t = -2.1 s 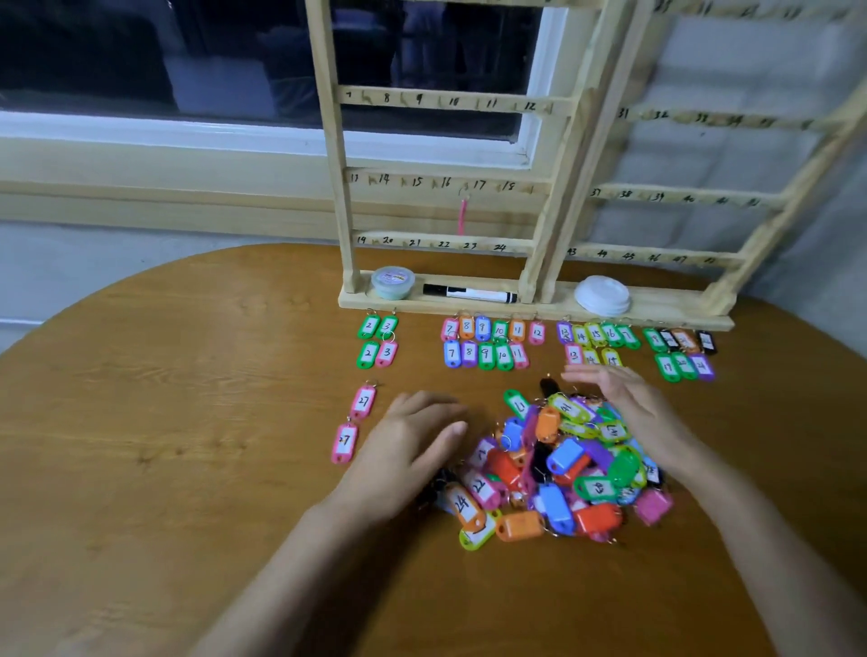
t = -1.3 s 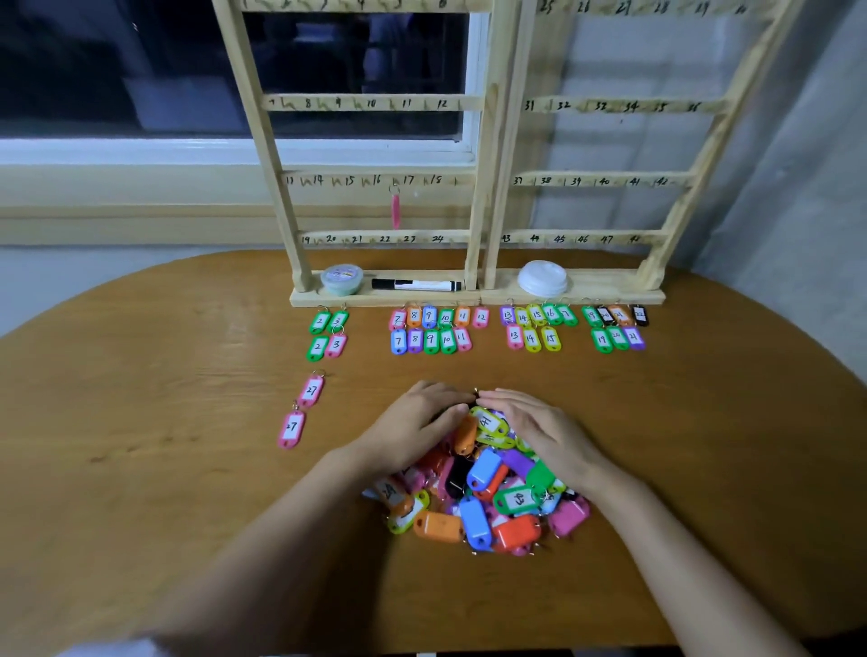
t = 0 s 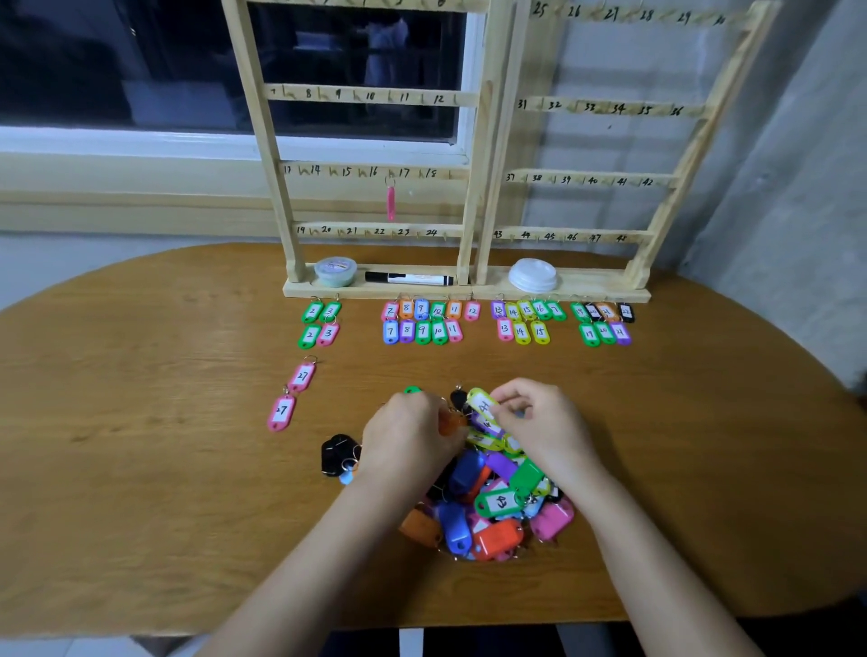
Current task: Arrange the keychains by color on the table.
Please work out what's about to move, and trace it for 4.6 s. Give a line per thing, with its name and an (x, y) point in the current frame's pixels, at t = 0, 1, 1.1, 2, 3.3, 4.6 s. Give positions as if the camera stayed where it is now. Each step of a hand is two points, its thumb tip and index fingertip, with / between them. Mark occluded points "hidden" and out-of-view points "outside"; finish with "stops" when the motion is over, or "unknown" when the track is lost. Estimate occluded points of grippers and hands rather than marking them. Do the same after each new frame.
yellow key tag numbered 41: (482, 405) (584, 398) (585, 400) (582, 384) stops
orange key tag numbered 46: (451, 423) (462, 396) (464, 396) (494, 397) (646, 385) (660, 382)
yellow key tag numbered 45: (485, 440) (485, 440) (485, 440) (485, 440) (480, 434) (561, 406)
left hand: (465, 418)/(446, 417) (447, 404)/(451, 382) (450, 405)/(454, 389) (479, 411)/(480, 407) (486, 446)/(492, 422) (500, 414)/(505, 397)
right hand: (491, 405)/(488, 401) (579, 412)/(583, 405) (575, 416)/(577, 409) (505, 414)/(499, 413) (648, 378)/(647, 369) (568, 414)/(567, 401)

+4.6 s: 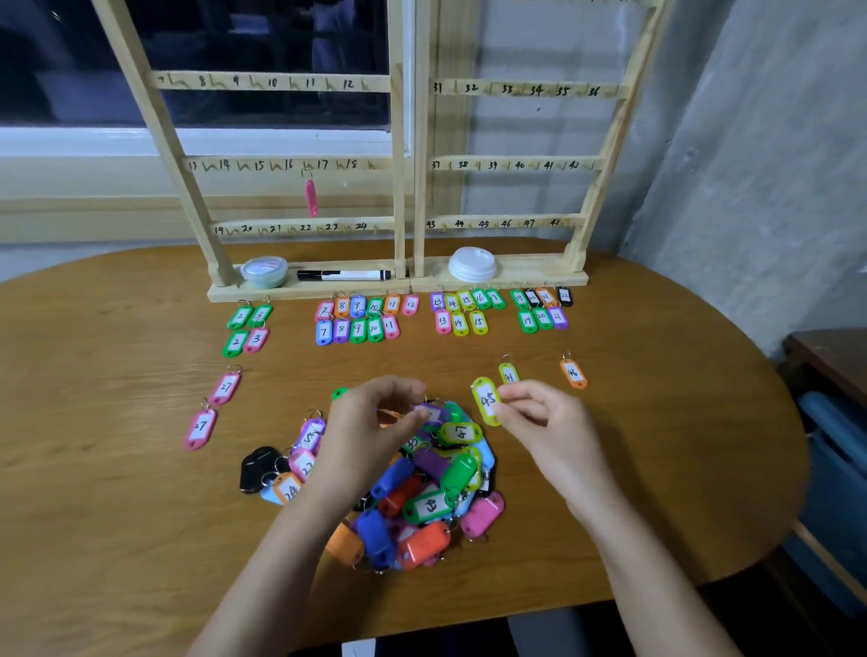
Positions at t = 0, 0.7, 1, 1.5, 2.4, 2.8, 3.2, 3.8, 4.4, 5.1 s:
yellow key tag numbered 45: (486, 400) (557, 380) (556, 380) (566, 376) (564, 378) (561, 372) (561, 372) (561, 372) (561, 361) (561, 362)
yellow key tag numbered 47: (459, 433) (462, 432) (451, 423) (432, 413) (428, 422) (429, 424) (427, 423) (426, 420) (423, 418) (476, 398)
left hand: (425, 412)/(428, 395) (460, 439)/(464, 419) (450, 416)/(449, 411) (426, 406)/(426, 403) (421, 416)/(421, 413) (419, 417)/(421, 414) (417, 416)/(419, 413) (416, 414)/(418, 409) (414, 413)/(414, 407) (398, 408)/(398, 394)
right hand: (494, 407)/(492, 394) (561, 380)/(563, 372) (556, 395)/(559, 384) (559, 399)/(563, 383) (580, 393)/(574, 375) (570, 390)/(568, 373) (507, 400)/(497, 375) (587, 368)/(575, 362) (561, 371)/(553, 356) (485, 411)/(485, 402)

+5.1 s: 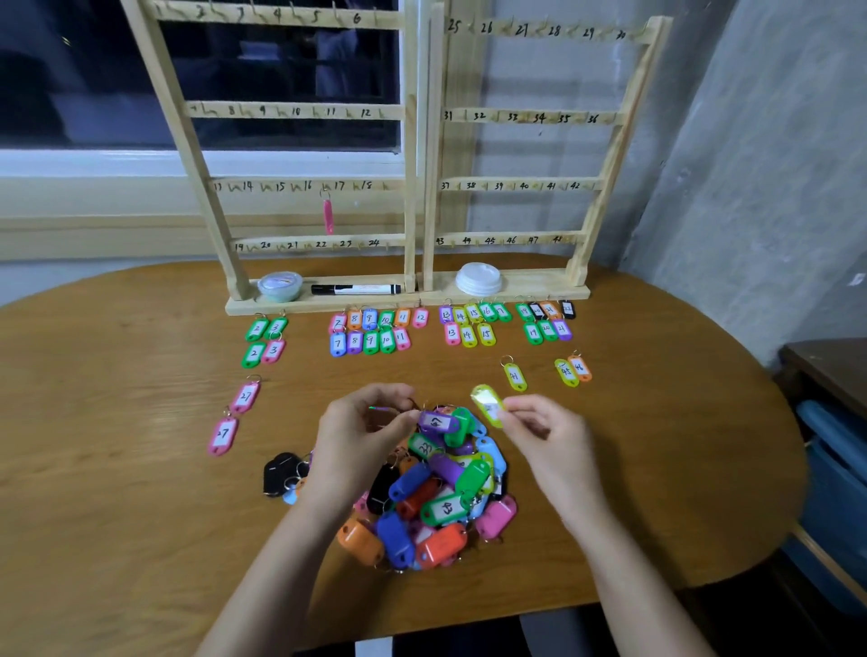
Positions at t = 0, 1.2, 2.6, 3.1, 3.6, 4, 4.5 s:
yellow key tag numbered 47: (489, 405) (608, 382) (595, 368) stops
purple key tag numbered 47: (438, 423) (448, 401) (528, 390) (568, 406) (619, 398) stops
green key tag numbered 40: hidden (461, 425) (461, 425) (460, 423) (465, 419) (462, 416) (455, 402)
left hand: (415, 414)/(416, 400) (448, 406)/(458, 383) (412, 398)/(415, 389) (466, 433)/(468, 415) (473, 425)/(467, 405) (449, 415)/(457, 407) (448, 410)/(445, 374)
right hand: (497, 418)/(498, 409) (616, 390)/(615, 385) (534, 404)/(535, 390) (576, 418)/(573, 405) (627, 403)/(625, 398) (627, 398)/(626, 393) (556, 409)/(554, 402)

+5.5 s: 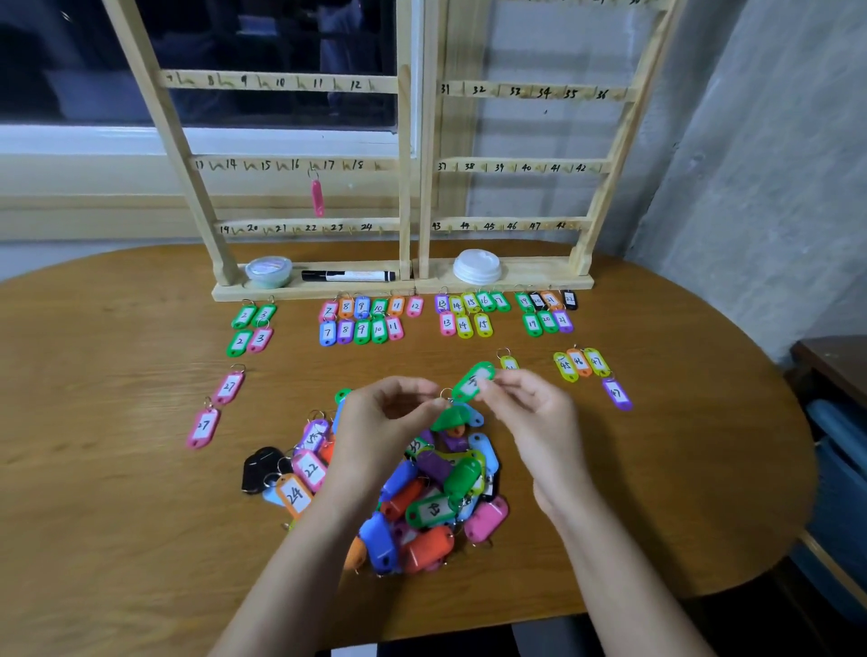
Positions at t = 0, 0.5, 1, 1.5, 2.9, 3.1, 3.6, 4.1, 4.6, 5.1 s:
green key tag numbered 40: (473, 383) (520, 395) (499, 372) (489, 375) (460, 375) stops
green key tag numbered 36: (452, 417) (449, 419) (445, 419) (407, 386) (347, 454) (385, 425) (442, 400) (474, 388) (461, 380) (423, 414)
blue key tag numbered 23: (347, 415) (347, 415) (347, 415) (347, 415) (347, 415) (347, 415) (351, 407) (357, 426) (358, 405) (388, 402)
left hand: (440, 405)/(436, 394) (451, 434)/(454, 410) (447, 431)/(452, 399) (402, 393)/(406, 391) (338, 444)/(334, 420) (331, 420)/(328, 401) (359, 410)/(352, 380) (358, 414)/(356, 393) (359, 409)/(345, 413) (394, 405)/(383, 422)
right hand: (481, 383)/(479, 381) (526, 392)/(529, 381) (502, 365)/(503, 354) (496, 388)/(498, 374) (358, 460)/(354, 448) (393, 436)/(388, 433) (447, 409)/(446, 399) (478, 398)/(476, 391) (467, 386)/(464, 384) (424, 411)/(433, 421)

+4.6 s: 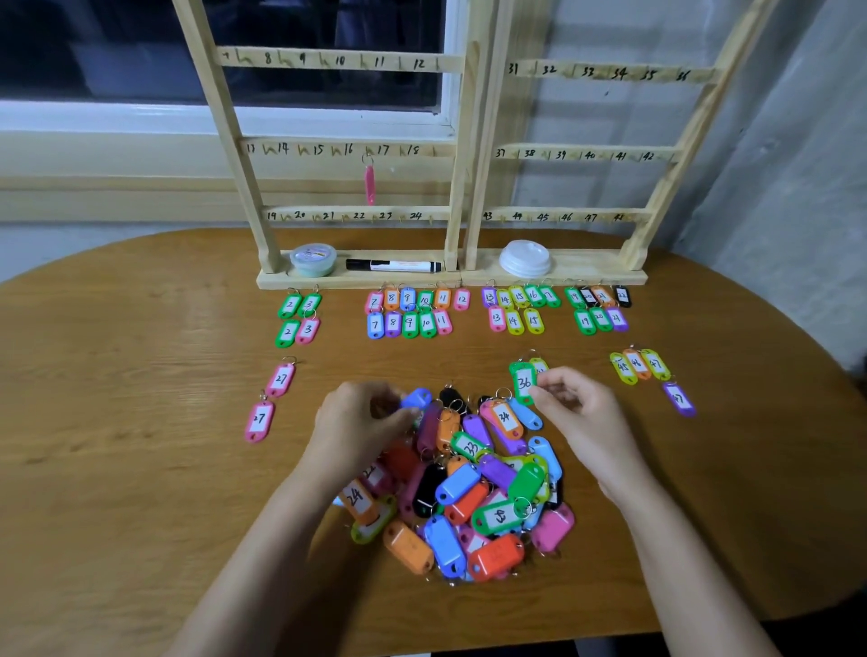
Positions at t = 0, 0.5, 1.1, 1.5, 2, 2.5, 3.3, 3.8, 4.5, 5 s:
green key tag numbered 36: (523, 382) (487, 418) (483, 389) (464, 389) (463, 372) stops
blue key tag numbered 23: (416, 404) (448, 403) (393, 392) (389, 404) (383, 401) (426, 429) (507, 399) (512, 400) (489, 392) (488, 381)
pink key tag numbered 26: (428, 427) (428, 427) (428, 427) (428, 427) (428, 427) (424, 432) (418, 438) (417, 435) (381, 407) (362, 387)
left hand: (416, 408)/(403, 412) (454, 406)/(442, 423) (400, 398)/(398, 401) (377, 396)/(396, 399) (381, 408)/(387, 395) (411, 431)/(406, 393) (446, 439)/(429, 414) (419, 423)/(415, 422) (383, 412)/(382, 381) (367, 398)/(365, 378)
right hand: (529, 388)/(527, 387) (487, 414)/(497, 424) (481, 386)/(488, 382) (474, 383)/(476, 383) (467, 391)/(452, 380) (440, 422)/(428, 405) (505, 406)/(511, 396) (511, 407)/(514, 399) (490, 397)/(490, 394) (489, 386)/(492, 383)

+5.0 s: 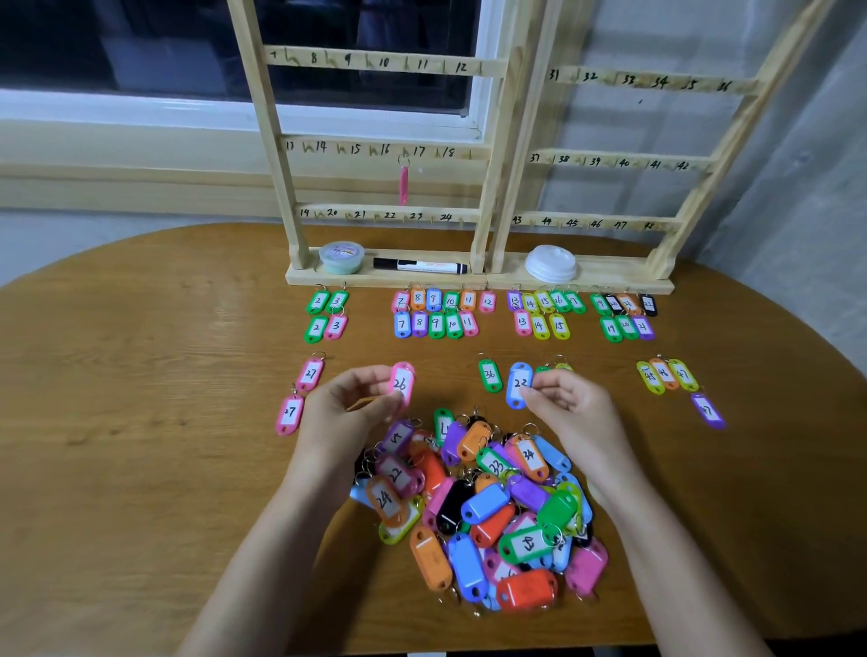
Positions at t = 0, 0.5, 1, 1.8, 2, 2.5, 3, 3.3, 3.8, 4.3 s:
blue key tag numbered 23: (519, 385) (524, 394) (518, 398) (508, 401) (505, 402) (499, 403) (547, 404) (590, 413) (630, 396) (683, 308)
pink key tag numbered 26: (400, 385) (396, 372) (385, 382) (368, 389) (312, 361) (294, 373) stops
orange key tag numbered 39: (474, 440) (474, 440) (474, 440) (474, 440) (474, 440) (474, 440) (474, 440) (478, 428) (488, 424) (541, 370)
left hand: (399, 396)/(399, 377) (393, 376)/(391, 368) (390, 387)/(381, 386) (363, 393)/(369, 386) (321, 358)/(313, 357) (290, 369)/(286, 370) (432, 409)/(432, 404) (488, 436)/(483, 411) (509, 416)/(489, 415) (541, 370)/(540, 368)
right hand: (520, 390)/(524, 387) (523, 402)/(526, 398) (521, 406)/(523, 403) (515, 409)/(516, 406) (511, 409)/(512, 404) (505, 410)/(505, 406) (547, 410)/(552, 407) (582, 418)/(587, 418) (615, 405)/(619, 405) (686, 311)/(681, 310)

